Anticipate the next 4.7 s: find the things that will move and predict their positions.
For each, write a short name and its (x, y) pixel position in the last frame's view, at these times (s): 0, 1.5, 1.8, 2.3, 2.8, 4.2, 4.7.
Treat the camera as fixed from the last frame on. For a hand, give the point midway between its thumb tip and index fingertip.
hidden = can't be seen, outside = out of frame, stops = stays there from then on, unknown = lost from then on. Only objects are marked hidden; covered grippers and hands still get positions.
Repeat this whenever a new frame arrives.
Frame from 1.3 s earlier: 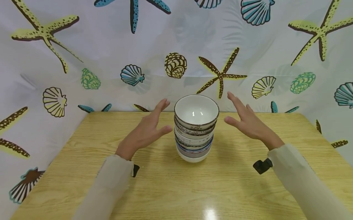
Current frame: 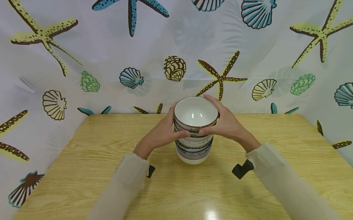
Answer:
white bowl with thin dark rim: (196, 114) (196, 115) (196, 115) (199, 110) (210, 103) (243, 117) (243, 129)
right hand: (189, 111) (188, 113) (188, 111) (193, 107) (202, 103) (231, 115) (233, 126)

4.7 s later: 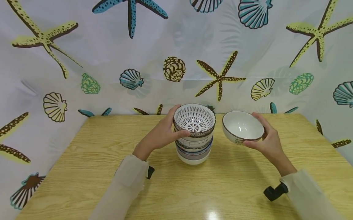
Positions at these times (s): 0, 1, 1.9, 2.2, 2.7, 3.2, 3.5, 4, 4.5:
white bowl with thin dark rim: (243, 128) (235, 143) (233, 148) (234, 148) (234, 148) (235, 147) (235, 147) (233, 148) (231, 148)
right hand: (232, 125) (224, 139) (223, 142) stops

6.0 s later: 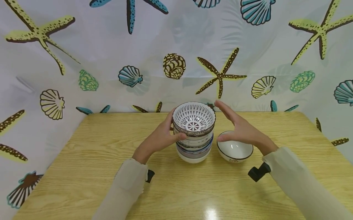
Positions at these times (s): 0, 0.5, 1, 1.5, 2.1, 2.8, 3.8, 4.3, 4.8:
black-and-white patterned bowl: (194, 119) (194, 119) (194, 118) (194, 118) (195, 117) (203, 109) (229, 106) (249, 113) (268, 124)
right hand: (202, 117) (191, 114) (186, 115) (187, 116) (188, 114) (196, 108) (219, 105) (237, 112) (255, 122)

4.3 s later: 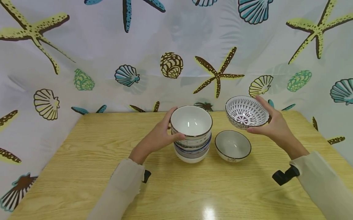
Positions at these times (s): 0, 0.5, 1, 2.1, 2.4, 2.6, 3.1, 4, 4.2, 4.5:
black-and-white patterned bowl: (247, 112) (266, 123) (275, 134) (273, 146) stops
right hand: (235, 111) (253, 121) (261, 131) (257, 141) (259, 143) (259, 145) (262, 142) (250, 129) (244, 128) (235, 127)

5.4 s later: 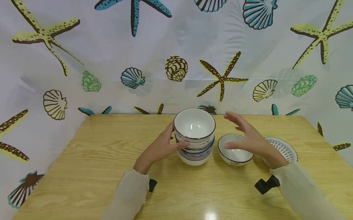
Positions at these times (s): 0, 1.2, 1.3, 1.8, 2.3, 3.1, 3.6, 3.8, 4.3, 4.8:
white bowl with speckled brown rim: (195, 126) (195, 125) (195, 125) (194, 126) (194, 126) (198, 120) (208, 116) (210, 115) (233, 116) (254, 119)
right hand: (211, 126) (189, 121) (188, 122) (188, 122) (187, 122) (191, 117) (201, 115) (203, 114) (224, 115) (242, 118)

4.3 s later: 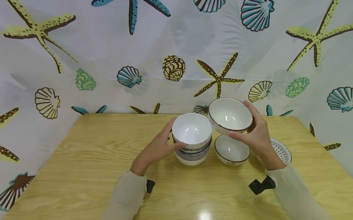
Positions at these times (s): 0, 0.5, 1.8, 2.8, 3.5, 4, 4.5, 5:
white bowl with speckled brown rim: (230, 116) (250, 119) (298, 135) (313, 147) (310, 152) stops
right hand: (221, 115) (239, 118) (282, 132) (297, 142) (293, 145) stops

